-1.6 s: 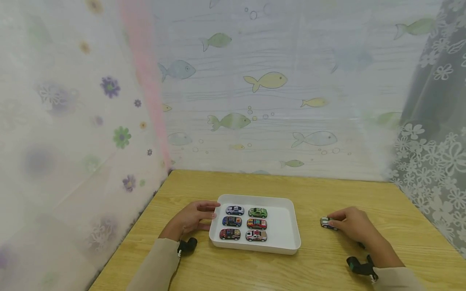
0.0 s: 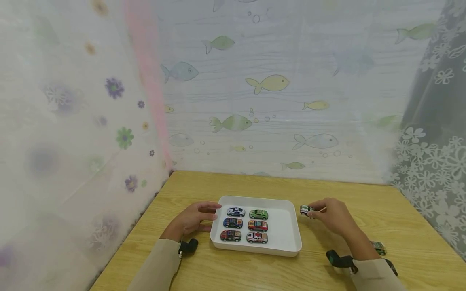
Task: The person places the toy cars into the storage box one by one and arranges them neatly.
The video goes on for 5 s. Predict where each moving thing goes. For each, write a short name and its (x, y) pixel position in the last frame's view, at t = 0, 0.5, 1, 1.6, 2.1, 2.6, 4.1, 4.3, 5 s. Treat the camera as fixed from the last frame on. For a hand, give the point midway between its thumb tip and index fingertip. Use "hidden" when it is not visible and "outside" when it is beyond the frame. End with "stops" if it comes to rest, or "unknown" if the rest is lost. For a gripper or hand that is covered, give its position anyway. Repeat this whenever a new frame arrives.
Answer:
white, green and blue toy car: (308, 212) (297, 202) (284, 204) (278, 212) (280, 216) stops
right hand: (305, 211) (297, 202) (283, 202) (277, 209) (278, 213) (279, 215) (289, 209) (298, 209) (330, 220)

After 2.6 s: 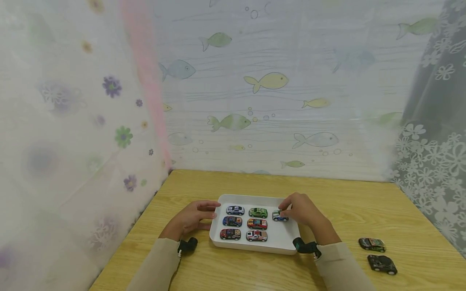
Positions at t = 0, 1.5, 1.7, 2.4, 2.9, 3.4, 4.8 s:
dark green patterned toy car: (372, 244) (372, 244) (372, 244) (372, 244) (372, 244) (372, 245) (362, 240)
right hand: (278, 213) (288, 207) (297, 207) (329, 218) (350, 223) (366, 232) (360, 237)

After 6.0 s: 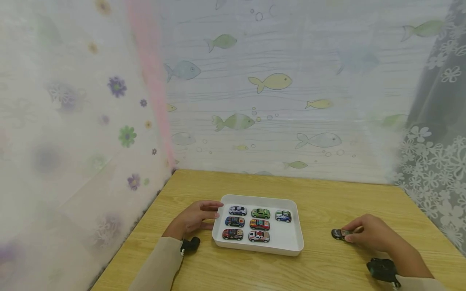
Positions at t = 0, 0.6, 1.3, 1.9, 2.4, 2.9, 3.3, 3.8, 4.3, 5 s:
dark green patterned toy car: (342, 234) (329, 232) (334, 234) (321, 218) (304, 212) (290, 211) (283, 216) (281, 222) (282, 224) (283, 226)
right hand: (340, 234) (328, 231) (333, 233) (319, 220) (303, 214) (289, 213) (281, 217) (280, 223) (281, 226) (282, 227)

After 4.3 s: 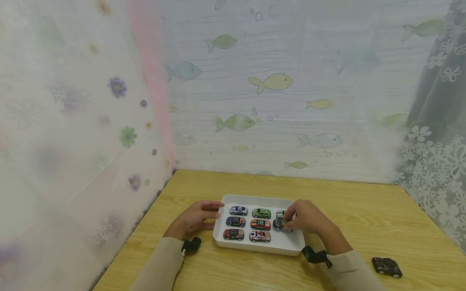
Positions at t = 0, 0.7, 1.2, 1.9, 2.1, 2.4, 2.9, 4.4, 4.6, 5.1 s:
black toy car: (387, 267) (387, 267) (387, 267) (387, 267) (387, 267) (387, 267) (386, 266) (361, 254) (350, 247) (326, 242)
right hand: (282, 226) (283, 227) (286, 223) (332, 234) (346, 240) (360, 246) (371, 258) (354, 253) (344, 249) (320, 245)

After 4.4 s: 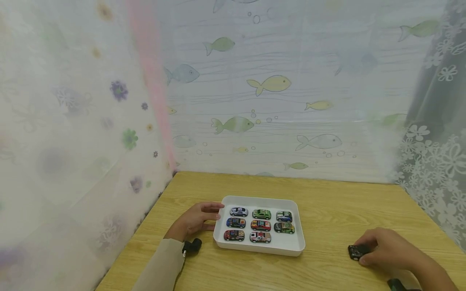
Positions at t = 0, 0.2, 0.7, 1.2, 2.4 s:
black toy car: (360, 253) (350, 247) (325, 241) (317, 230) (287, 224)
right hand: (354, 253) (344, 249) (320, 245) (311, 235) (283, 224)

